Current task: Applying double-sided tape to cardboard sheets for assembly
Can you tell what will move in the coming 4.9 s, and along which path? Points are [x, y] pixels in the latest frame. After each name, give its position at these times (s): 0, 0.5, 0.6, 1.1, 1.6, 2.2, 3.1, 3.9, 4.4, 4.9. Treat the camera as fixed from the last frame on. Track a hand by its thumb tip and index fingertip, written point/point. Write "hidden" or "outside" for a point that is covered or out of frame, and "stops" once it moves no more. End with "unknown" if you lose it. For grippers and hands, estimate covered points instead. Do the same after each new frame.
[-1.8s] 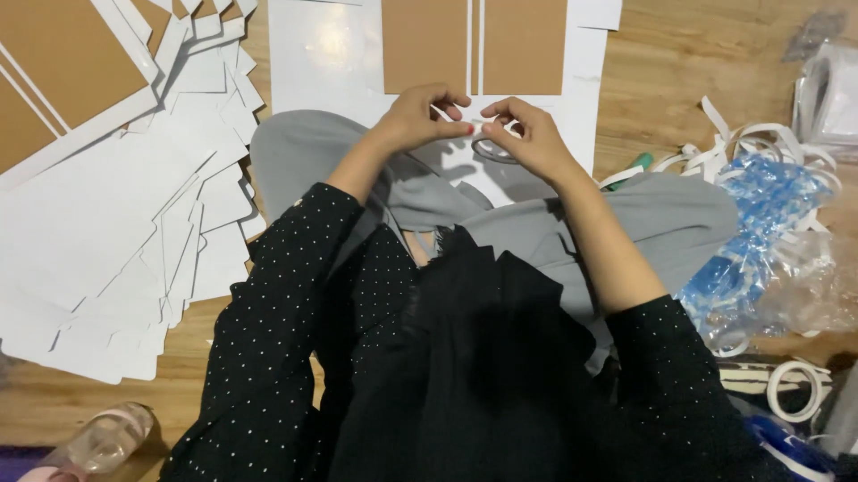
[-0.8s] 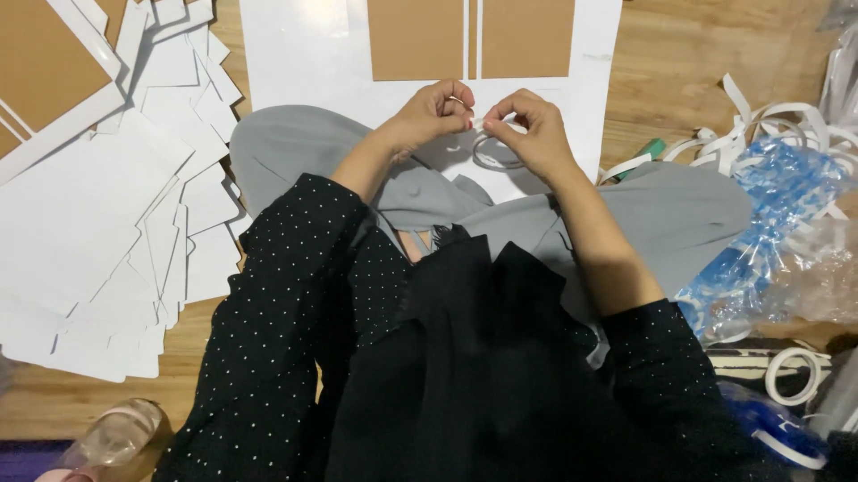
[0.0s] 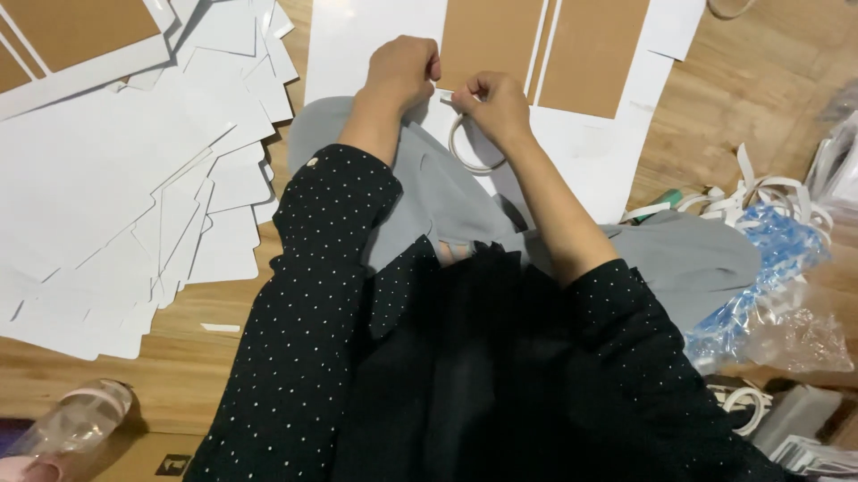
roll of white double-sided tape: [480, 141] [479, 139] [478, 141] [481, 138] [480, 136] [479, 138] [570, 130] [648, 161] [647, 164] [647, 156]
left hand: [416, 82]/[431, 78] [416, 77]/[436, 77] [415, 80]/[436, 78] [416, 81]/[438, 75] [416, 80]/[439, 74] [452, 99]/[438, 75] [444, 97]/[435, 60] [436, 98]/[424, 68] stops
right hand: [457, 96]/[470, 105] [461, 95]/[468, 104] [460, 98]/[472, 102] [465, 97]/[473, 100] [466, 95]/[472, 98] [464, 99]/[472, 101] [535, 97]/[548, 96] [628, 127]/[633, 130] [619, 116]/[647, 133] [599, 120]/[639, 129]

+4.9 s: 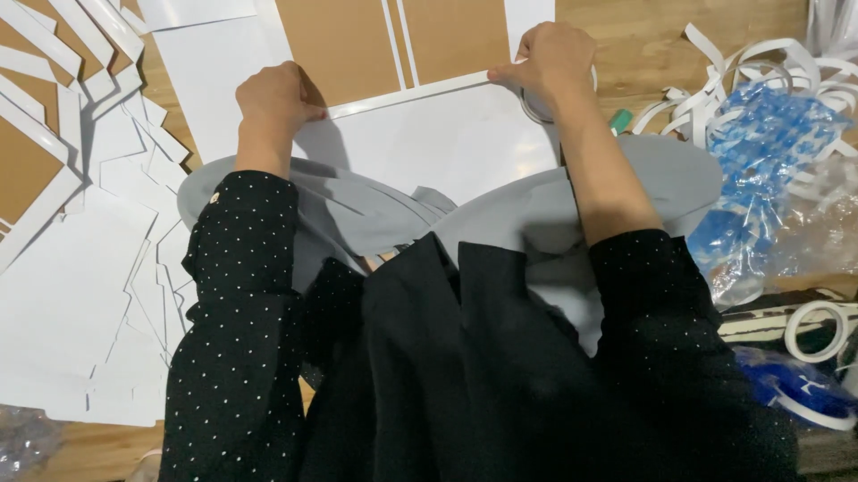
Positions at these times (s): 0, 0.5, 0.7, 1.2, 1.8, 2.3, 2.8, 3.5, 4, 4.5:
roll of white double-sided tape: [555, 94] [555, 96] [555, 97] [553, 99] [553, 99] [551, 99] [546, 106] [542, 112] [560, 78] [576, 92]
left hand: [321, 118]/[299, 93] [321, 117]/[298, 94] [321, 117]/[298, 95] [321, 118]/[298, 98] [321, 120]/[299, 98] [320, 120]/[298, 98] [437, 144]/[421, 93] [453, 155]/[458, 98] [468, 108]/[491, 81] [467, 113]/[496, 80]
right hand: [490, 76]/[532, 69] [495, 76]/[525, 74] [499, 73]/[527, 71] [505, 74]/[524, 73] [505, 77]/[523, 74] [510, 78]/[522, 75] [505, 78]/[522, 78] [519, 85]/[518, 82] [507, 72]/[509, 71] outside

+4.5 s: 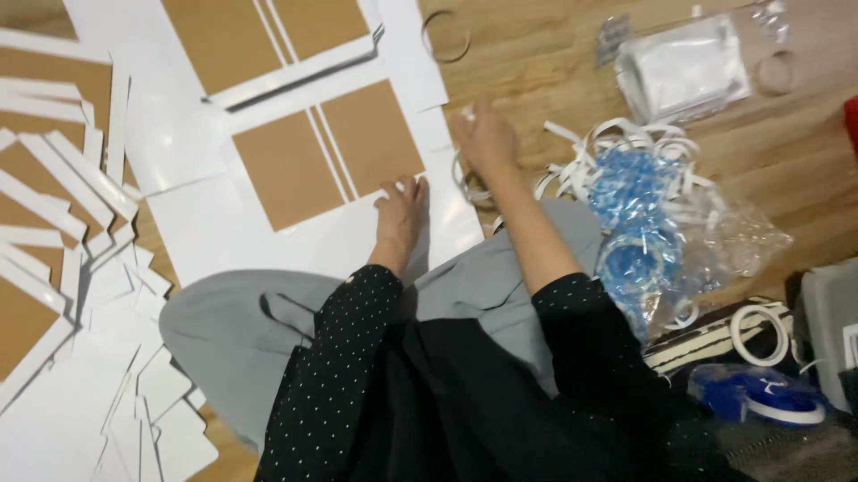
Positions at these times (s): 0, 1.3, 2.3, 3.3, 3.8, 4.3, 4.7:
roll of white double-sided tape: [477, 178] [464, 219] [470, 220] outside outside [365, 360] [452, 238]
brown cardboard sheet with white flaps: [330, 154] [342, 163] [351, 159] [344, 219] stops
left hand: [405, 209]/[422, 182] [293, 217]/[271, 221] [282, 207]/[268, 204] unknown
right hand: [456, 120]/[476, 115] [422, 205]/[421, 174] [421, 195]/[439, 149] outside outside [307, 379]/[293, 337] [413, 234]/[416, 209]

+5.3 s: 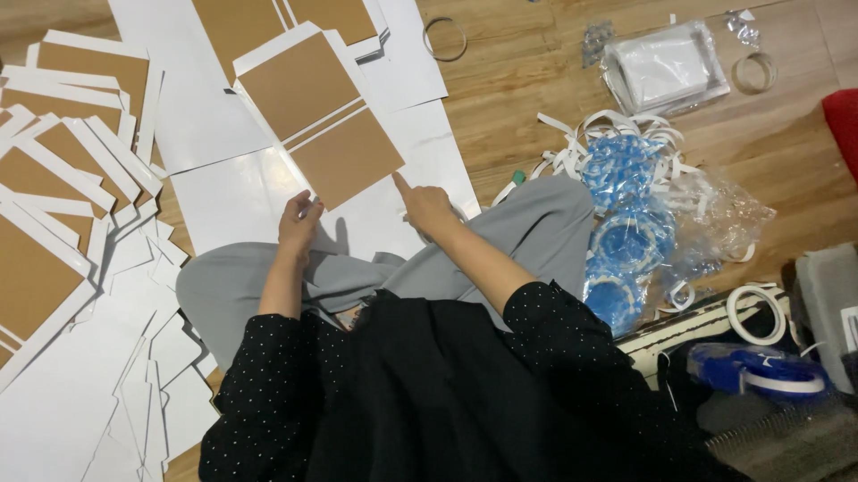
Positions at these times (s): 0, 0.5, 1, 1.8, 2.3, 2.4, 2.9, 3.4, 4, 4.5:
roll of white double-sided tape: [438, 225] [420, 232] [414, 235] [405, 236] [404, 236] [406, 235] [420, 236] [378, 221] stops
brown cardboard sheet with white flaps: [323, 123] [323, 125] [323, 125] [323, 125] [323, 125] [323, 125] [321, 147] [343, 165] stops
left hand: [323, 203]/[308, 193] [380, 233]/[376, 224] [384, 245]/[379, 237] [369, 225]/[364, 234] [364, 224]/[363, 232] [363, 225]/[363, 232] [341, 223]/[336, 213] [318, 214]/[323, 207] stops
right hand: [406, 216]/[396, 177] [384, 234]/[380, 205] [382, 241]/[373, 212] [372, 232]/[377, 221] [375, 227]/[379, 221] [375, 227]/[379, 219] [392, 214]/[398, 212] [348, 202]/[352, 203] stops

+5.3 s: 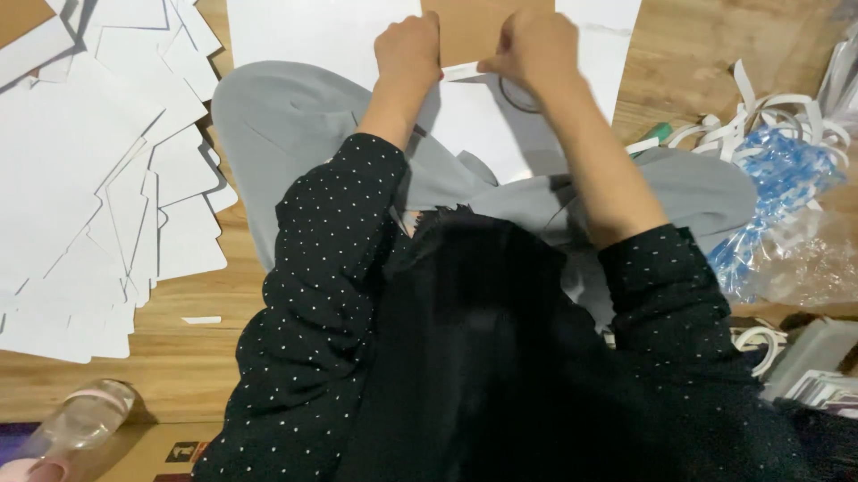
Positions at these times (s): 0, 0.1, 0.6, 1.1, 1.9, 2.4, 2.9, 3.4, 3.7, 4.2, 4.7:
roll of white double-sided tape: [526, 88] [561, 88] [585, 90] [580, 95] [577, 97] [567, 103] [562, 123] [572, 111] [595, 97] [585, 138] [576, 161]
left hand: [433, 76]/[425, 38] [428, 76]/[424, 41] [428, 80]/[424, 59] [423, 79]/[424, 59] [423, 79]/[424, 55] [485, 75]/[502, 47] [469, 121]/[472, 90] [500, 123]/[524, 91] [502, 129]/[518, 96] [501, 134]/[526, 84] [496, 142]/[500, 94]
right hand: [479, 71]/[511, 55] [516, 65]/[540, 59] [556, 62]/[565, 61] [556, 63]/[572, 57] [555, 63]/[563, 60] [560, 56]/[556, 57] [551, 88]/[547, 87] [537, 84]/[544, 79] [548, 74]/[546, 74] [610, 47]/[621, 61] [554, 93]/[592, 53]

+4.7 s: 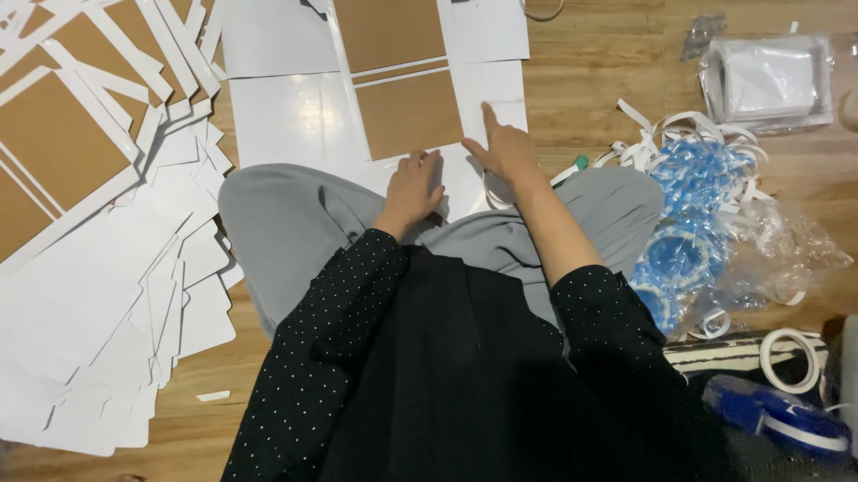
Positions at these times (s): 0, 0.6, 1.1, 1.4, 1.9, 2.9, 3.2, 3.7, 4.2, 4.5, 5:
roll of white double-sided tape: [504, 189] [498, 189] [495, 179] [492, 181] [503, 185] [500, 188] [504, 186] [506, 176] [468, 169] [448, 176] [458, 188]
brown cardboard sheet with white flaps: [398, 71] [401, 76] [405, 77] [410, 72] [433, 11] [383, 55] [384, 72] stops
left hand: [441, 190]/[435, 156] [366, 91]/[341, 84] [354, 64]/[338, 57] [364, 51]/[355, 48] outside [415, 69]/[404, 66] [431, 80]/[464, 41] [377, 169]/[366, 133] [401, 158]/[400, 145] [426, 169]/[418, 170] [421, 168]/[413, 172]
right hand: [465, 140]/[489, 112] [453, 161]/[470, 135] [452, 151]/[474, 147] [451, 151]/[474, 151] [468, 149]/[481, 135] [467, 161]/[485, 150] [471, 157]/[482, 138] [485, 151]/[490, 134] [463, 144]/[450, 139] [440, 160]/[431, 156] [429, 167]/[433, 168]

